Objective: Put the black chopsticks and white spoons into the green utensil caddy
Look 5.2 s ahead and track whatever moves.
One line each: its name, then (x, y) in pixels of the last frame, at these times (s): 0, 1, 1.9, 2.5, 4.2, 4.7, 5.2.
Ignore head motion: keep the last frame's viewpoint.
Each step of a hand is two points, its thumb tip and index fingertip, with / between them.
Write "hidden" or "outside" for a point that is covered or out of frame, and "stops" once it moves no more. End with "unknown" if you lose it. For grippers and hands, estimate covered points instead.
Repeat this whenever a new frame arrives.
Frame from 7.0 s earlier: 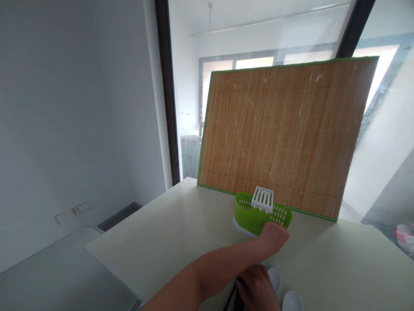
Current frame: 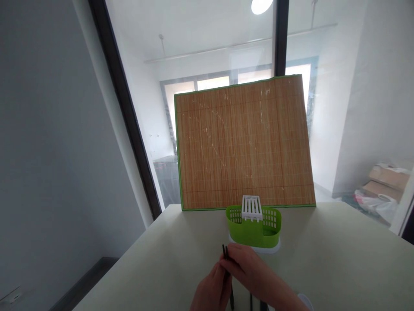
pair of black chopsticks: (228, 273) (233, 267) (234, 204) (237, 210) stops
pair of black chopsticks: (251, 301) (251, 301) (251, 301) (251, 301) hidden (223, 257) (233, 263)
left hand: (228, 276)/(233, 264) (233, 266)/(235, 267) (235, 202)/(235, 202) (236, 212)/(237, 209) unknown
right hand: (223, 260)/(229, 268) (242, 249)/(241, 250) (269, 243)/(264, 237) (268, 242)/(263, 235) (237, 302)/(233, 296) (232, 307)/(222, 283) (234, 296)/(228, 291)

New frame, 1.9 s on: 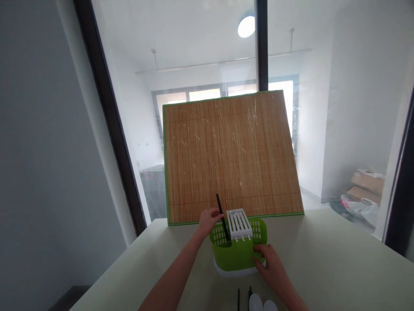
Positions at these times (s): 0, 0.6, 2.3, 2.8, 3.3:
pair of black chopsticks: (239, 301) (239, 301) hidden (200, 287) (209, 296)
left hand: (224, 215)/(224, 215) (225, 225)/(227, 222) unknown
right hand: (259, 259)/(254, 253) (258, 258)/(253, 250) outside outside outside

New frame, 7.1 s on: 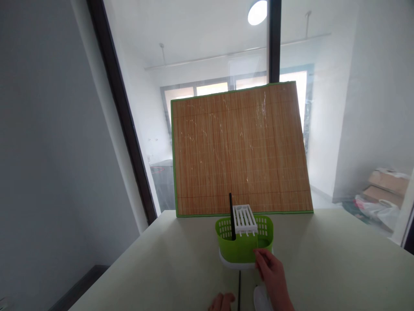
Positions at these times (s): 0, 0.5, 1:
right hand: (255, 252)/(253, 254) (249, 258)/(246, 261) outside/(220, 298)

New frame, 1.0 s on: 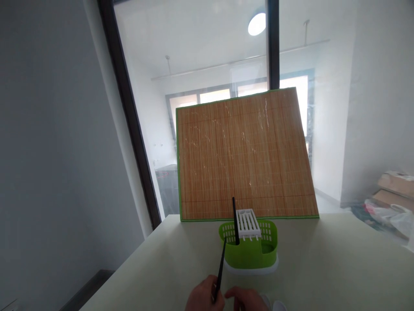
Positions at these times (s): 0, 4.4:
right hand: outside/(225, 303) (255, 265)/(252, 265)

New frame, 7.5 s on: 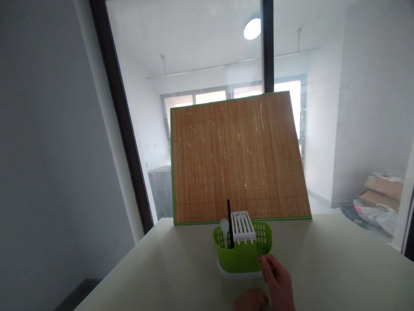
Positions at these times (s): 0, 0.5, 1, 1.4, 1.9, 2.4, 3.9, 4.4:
white spoon: (264, 303) (245, 287) (233, 284) (230, 280) (221, 222) (225, 229) hidden hidden
white spoon: hidden hidden hidden hidden hidden hidden (259, 292) (237, 287)
left hand: outside/(266, 299) (242, 275)/(242, 279) (228, 279)/(230, 274) (223, 271)/(225, 268) (217, 212)/(216, 213) (222, 221)/(222, 220) (256, 284)/(256, 284) (230, 280)/(232, 278)
right hand: (263, 260)/(260, 265) (253, 263)/(251, 263) (237, 306)/(235, 309) (235, 308)/(230, 300) (236, 310)/(228, 294) outside/(226, 299) (267, 263)/(266, 270) (234, 295)/(237, 300)

